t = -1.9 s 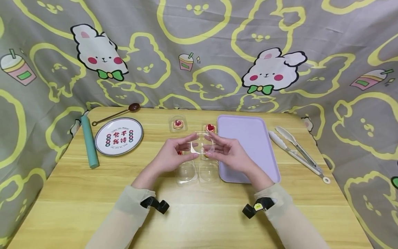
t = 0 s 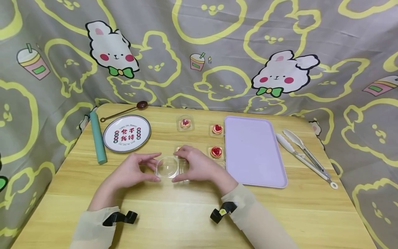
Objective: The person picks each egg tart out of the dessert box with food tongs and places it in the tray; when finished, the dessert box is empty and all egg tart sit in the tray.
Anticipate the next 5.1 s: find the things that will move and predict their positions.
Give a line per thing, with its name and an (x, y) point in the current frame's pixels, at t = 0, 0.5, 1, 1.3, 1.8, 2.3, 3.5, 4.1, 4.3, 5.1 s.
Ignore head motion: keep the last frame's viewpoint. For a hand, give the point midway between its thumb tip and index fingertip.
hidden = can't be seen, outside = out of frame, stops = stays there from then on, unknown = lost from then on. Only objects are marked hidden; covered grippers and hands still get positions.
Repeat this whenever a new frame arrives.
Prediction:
clear plastic dome lid: (167, 167) (171, 171) stops
left hand: (160, 168) (164, 172) (164, 171) (162, 162) (170, 137) (176, 126) (183, 130) stops
right hand: (172, 169) (176, 173) (179, 173) (183, 166) (199, 138) (198, 125) (189, 128) (188, 127) (187, 127) (191, 126)

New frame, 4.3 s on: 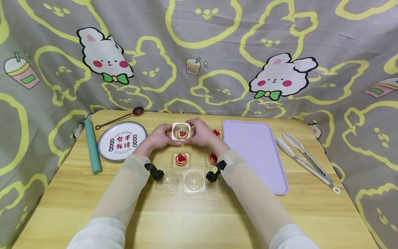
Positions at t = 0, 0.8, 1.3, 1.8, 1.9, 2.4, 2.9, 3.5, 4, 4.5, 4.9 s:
clear plastic dome lid: (181, 131) (186, 131) (194, 131) (199, 138) (201, 139) (203, 143) (204, 146) (204, 149) (203, 152) (195, 156) (180, 156)
left hand: (179, 137) (178, 135) (175, 130) (194, 138) (194, 140) (197, 142) (197, 147) (199, 152) (197, 149) (190, 153) (174, 154)
right hand: (184, 132) (188, 131) (197, 131) (203, 137) (204, 138) (210, 140) (211, 146) (211, 151) (209, 150) (202, 154) (187, 155)

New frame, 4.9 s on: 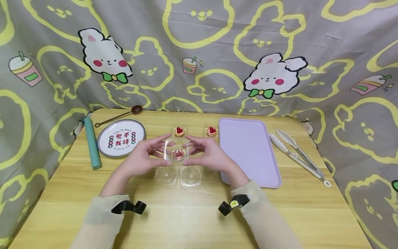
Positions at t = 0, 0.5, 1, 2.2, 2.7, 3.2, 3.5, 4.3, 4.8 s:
clear plastic dome lid: (177, 150) (158, 153) (146, 163) (142, 172) stops
left hand: (171, 149) (151, 153) (136, 162) (132, 172) (133, 161) (153, 153) (167, 152) (196, 149) (206, 150)
right hand: (184, 150) (164, 154) (149, 162) (147, 172) (158, 159) (188, 150) (202, 147) (248, 145) (274, 144)

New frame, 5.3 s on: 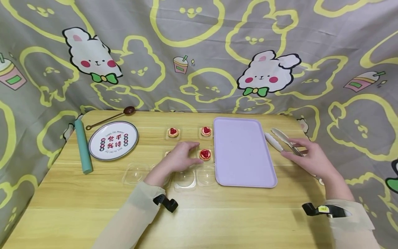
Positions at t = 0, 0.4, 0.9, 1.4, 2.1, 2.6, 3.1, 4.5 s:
white-tipped metal food tongs: (295, 152) (295, 152) (296, 154) (295, 153) (290, 145) (273, 144) (256, 146) (229, 148)
right hand: (287, 146) (293, 151) (295, 154) (294, 154) (289, 149) (271, 146) (254, 150) (230, 151)

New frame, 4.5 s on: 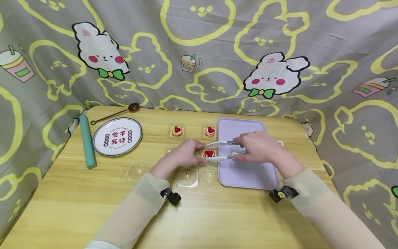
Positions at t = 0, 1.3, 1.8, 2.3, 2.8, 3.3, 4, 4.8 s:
white-tipped metal food tongs: (236, 149) (241, 148) (251, 141) (258, 135) (259, 134) (256, 135) (258, 134) (248, 136)
egg tart with red topping: (210, 154) (213, 150) (224, 141) (234, 132) stops
right hand: (234, 152) (240, 151) (251, 146) (260, 136) (260, 135) (257, 138) (259, 135) (248, 138)

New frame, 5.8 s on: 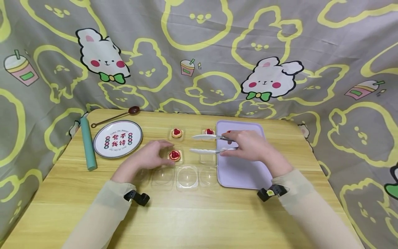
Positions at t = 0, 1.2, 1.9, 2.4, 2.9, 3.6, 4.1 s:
white-tipped metal food tongs: (223, 145) (200, 147) (197, 147) (197, 148) (201, 147) (227, 141) (250, 138)
egg tart with red topping: (175, 156) (175, 156) (176, 153) (176, 153) (178, 151) (201, 141) (224, 137)
right hand: (222, 146) (201, 151) (199, 151) (199, 151) (202, 150) (227, 142) (252, 141)

